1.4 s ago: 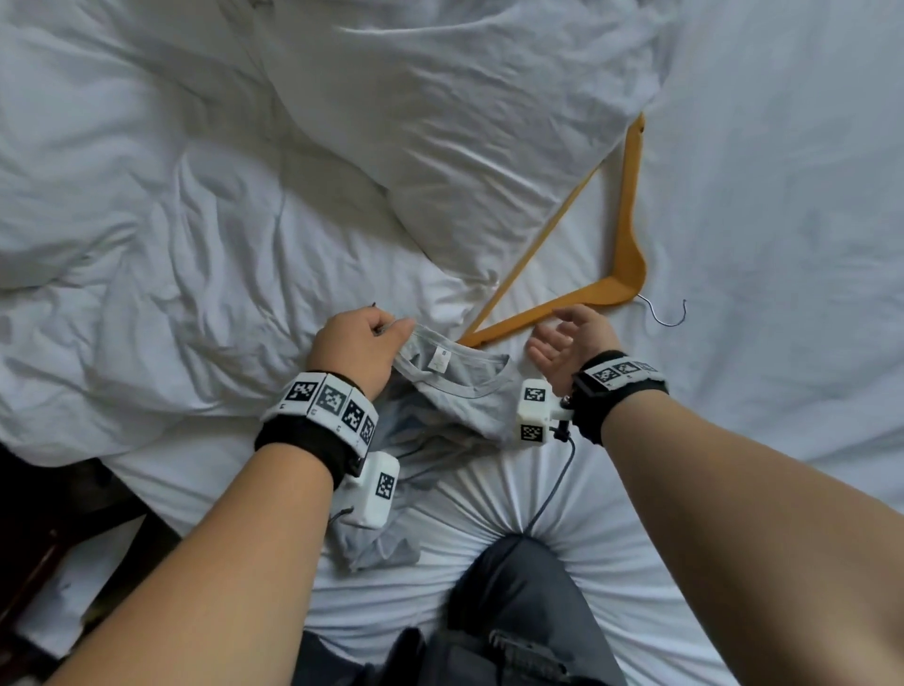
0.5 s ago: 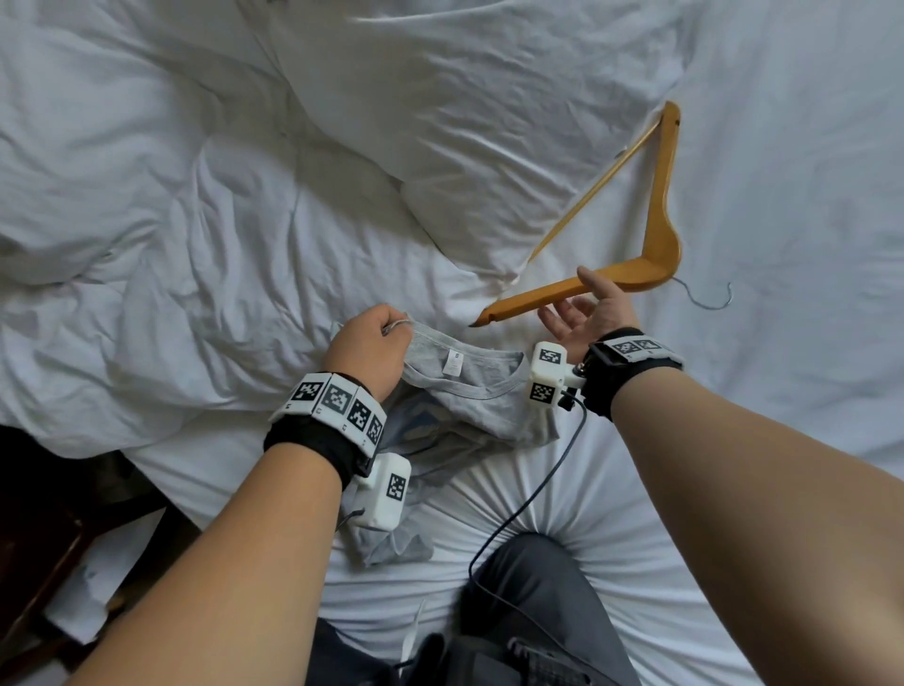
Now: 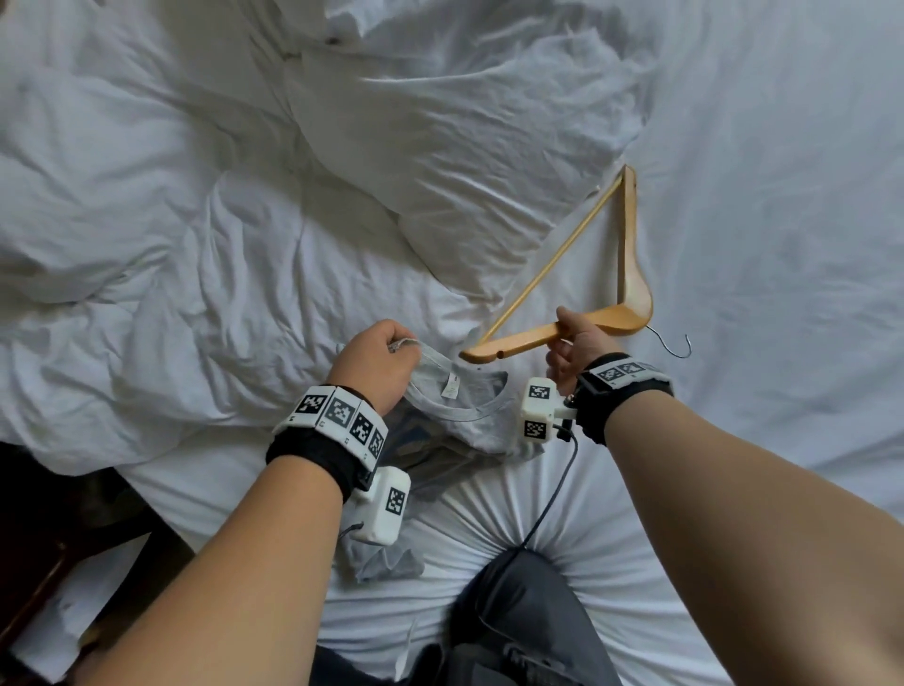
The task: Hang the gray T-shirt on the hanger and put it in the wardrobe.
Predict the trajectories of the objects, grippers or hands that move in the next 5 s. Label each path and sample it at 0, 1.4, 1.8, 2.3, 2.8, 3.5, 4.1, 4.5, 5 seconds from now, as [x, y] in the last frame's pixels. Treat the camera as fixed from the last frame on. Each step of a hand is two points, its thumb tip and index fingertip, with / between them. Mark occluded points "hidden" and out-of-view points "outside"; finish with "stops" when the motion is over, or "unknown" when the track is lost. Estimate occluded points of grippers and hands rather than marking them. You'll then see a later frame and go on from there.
gray T-shirt: [441, 441] hidden hidden hidden hidden outside outside outside outside
wooden hanger: [634, 306] hidden hidden hidden hidden hidden outside outside outside

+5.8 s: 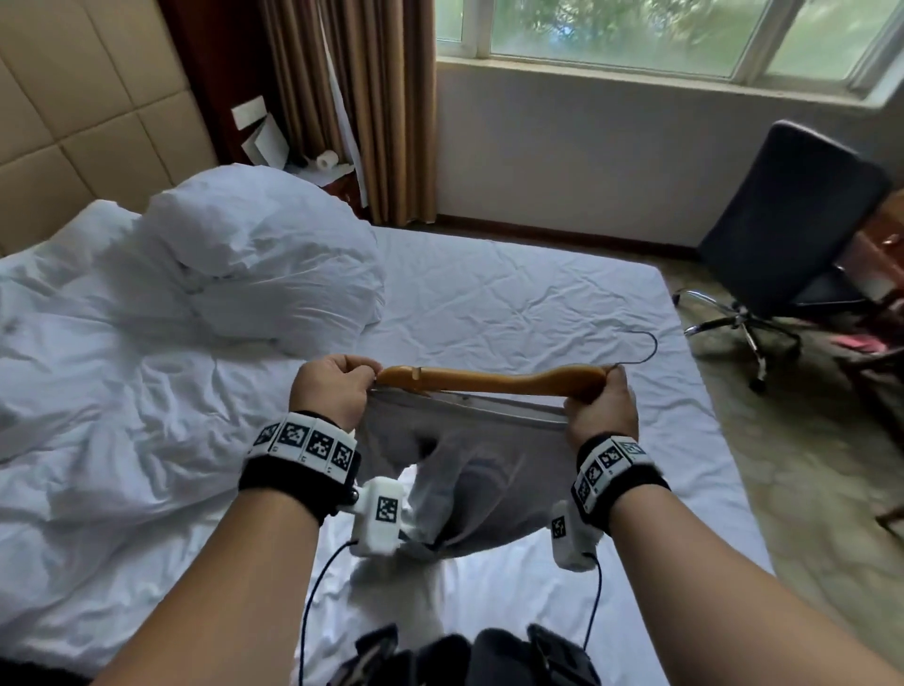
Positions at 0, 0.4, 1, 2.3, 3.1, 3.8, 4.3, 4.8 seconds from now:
gray T-shirt: [473, 474] [461, 494] [471, 437] [562, 258] [524, 250] [515, 253] [578, 269] [599, 271]
wooden hanger: [568, 380] [583, 374] [552, 242] outside outside outside outside outside
left hand: [366, 371]/[380, 372] [370, 372]/[374, 372] [385, 268]/[404, 275] [558, 1]/outside outside outside [571, 6]/outside [481, 74]/[485, 76]
right hand: [574, 397]/[593, 374] [585, 394]/[605, 364] [570, 269]/[575, 236] [661, 26]/[666, 28] [747, 86]/[710, 63] [748, 106]/[726, 101] [641, 21]/[648, 29] [719, 17]/[727, 11]

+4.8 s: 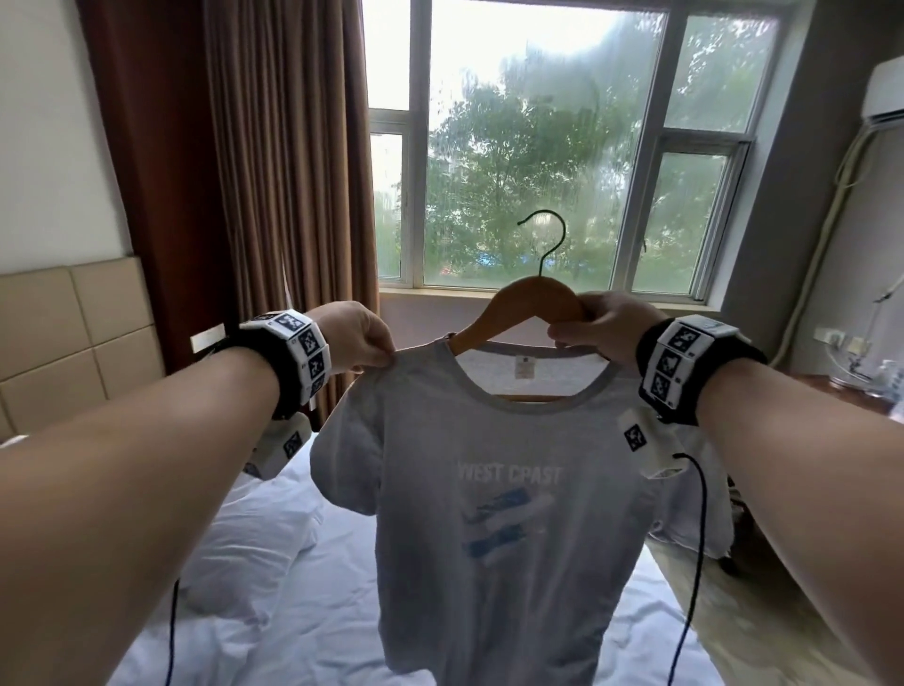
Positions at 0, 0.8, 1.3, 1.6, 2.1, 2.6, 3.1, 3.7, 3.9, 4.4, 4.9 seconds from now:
gray T-shirt: [501, 521] [502, 493] [499, 500] [463, 501] [457, 509] [455, 510] [496, 513] [585, 545] [611, 557] outside outside
wooden hanger: [537, 297] [554, 281] [519, 279] [502, 273] [481, 280] [478, 291] [501, 294] [601, 311] [633, 308] [734, 398] outside
left hand: [386, 363]/[390, 365] [391, 366]/[408, 351] [482, 326]/[467, 320] [462, 307]/[459, 306] [449, 313]/[441, 311] [443, 327]/[433, 327] [476, 335]/[461, 331] [568, 351]/[554, 350] [596, 361]/[577, 351] [624, 453]/[584, 454] outside
right hand: [545, 333]/[549, 328] [557, 315]/[562, 310] [534, 309]/[538, 304] [563, 352]/[564, 348] [559, 360]/[563, 354] [621, 396]/[616, 388] [616, 413]/[626, 402] [639, 379]/[655, 382] [677, 371]/[711, 387] [804, 496]/[846, 530] outside

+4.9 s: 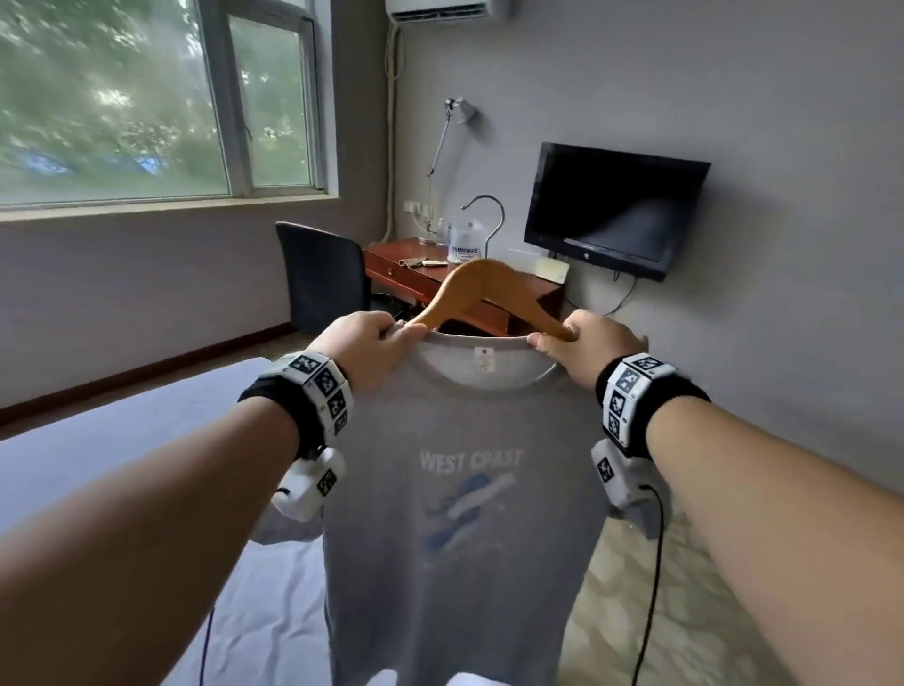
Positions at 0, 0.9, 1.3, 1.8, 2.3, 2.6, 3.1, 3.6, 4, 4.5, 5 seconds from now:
gray T-shirt: [463, 512] [795, 447] [795, 425] [897, 431] outside outside outside outside outside outside outside
wooden hanger: [484, 279] [854, 326] [870, 324] outside outside outside outside outside outside outside outside
left hand: [422, 325]/[394, 353] [791, 352]/[752, 358] [809, 339]/[773, 341] [884, 362]/[885, 354] outside outside outside outside outside outside outside
right hand: [531, 332]/[566, 349] [877, 375]/outside outside outside outside outside outside outside outside outside outside

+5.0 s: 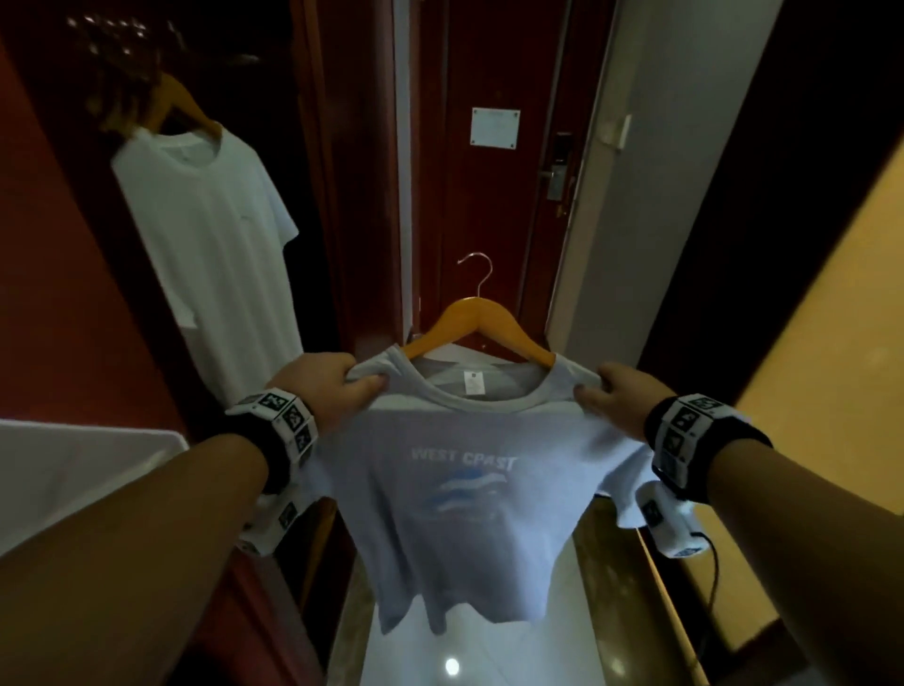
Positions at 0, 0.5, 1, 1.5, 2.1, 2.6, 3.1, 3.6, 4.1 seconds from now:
gray T-shirt: [466, 488] [459, 378] [400, 315] [326, 244] [288, 204] [276, 216] [278, 229] stops
wooden hanger: [476, 315] [452, 242] [370, 194] [278, 101] [215, 68] [190, 76] [188, 93] [189, 96] [182, 97]
left hand: [381, 375]/[347, 395] [389, 301]/[363, 314] [327, 244]/[299, 270] [233, 148]/[206, 167] [207, 116]/[189, 144] [196, 127]/[182, 158] [191, 147]/[174, 174] [191, 150]/[171, 176] [173, 140]/[141, 127]
right hand: [575, 388]/[598, 396] [523, 297]/[535, 302] [433, 240]/[446, 243] [351, 150]/[362, 156] [281, 116]/[287, 121] [258, 127]/[257, 130] [257, 142]/[259, 146] [257, 145]/[257, 149] [249, 143]/[235, 125]

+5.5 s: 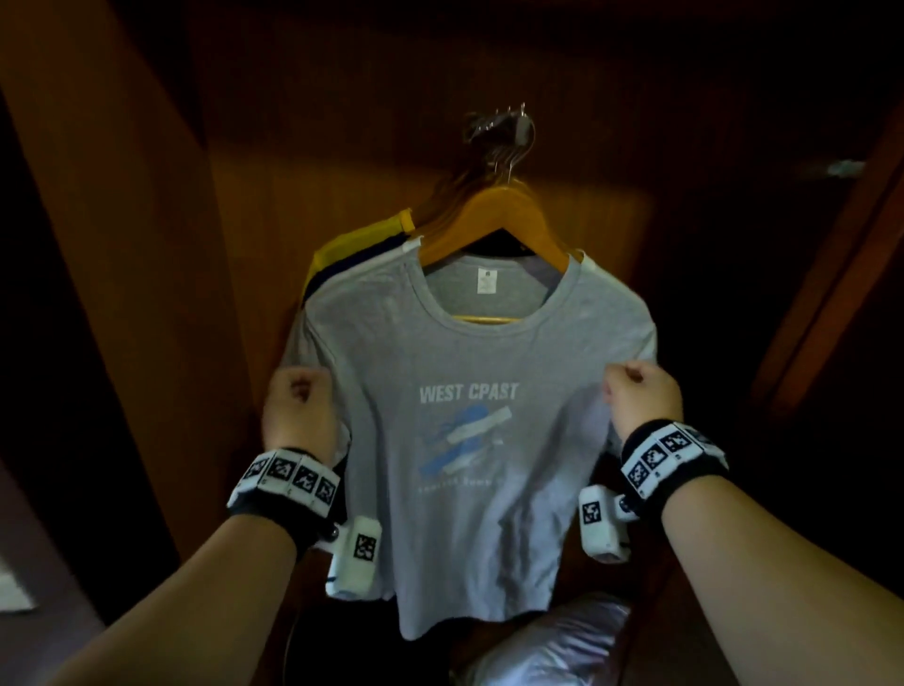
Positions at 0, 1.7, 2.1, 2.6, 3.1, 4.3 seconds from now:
gray T-shirt: [466, 438] [473, 458] [468, 444] [468, 438] [470, 437] [481, 441]
left hand: [324, 370]/[321, 372] [341, 517]/[322, 511] [272, 345]/[192, 349] [330, 297]/[322, 296] [338, 285]/[333, 282] [424, 267]/[403, 256]
right hand: [610, 368]/[604, 383] [606, 468]/[612, 472] [659, 350]/[666, 346] [626, 305]/[621, 306] [638, 304]/[629, 316] [601, 291]/[600, 279]

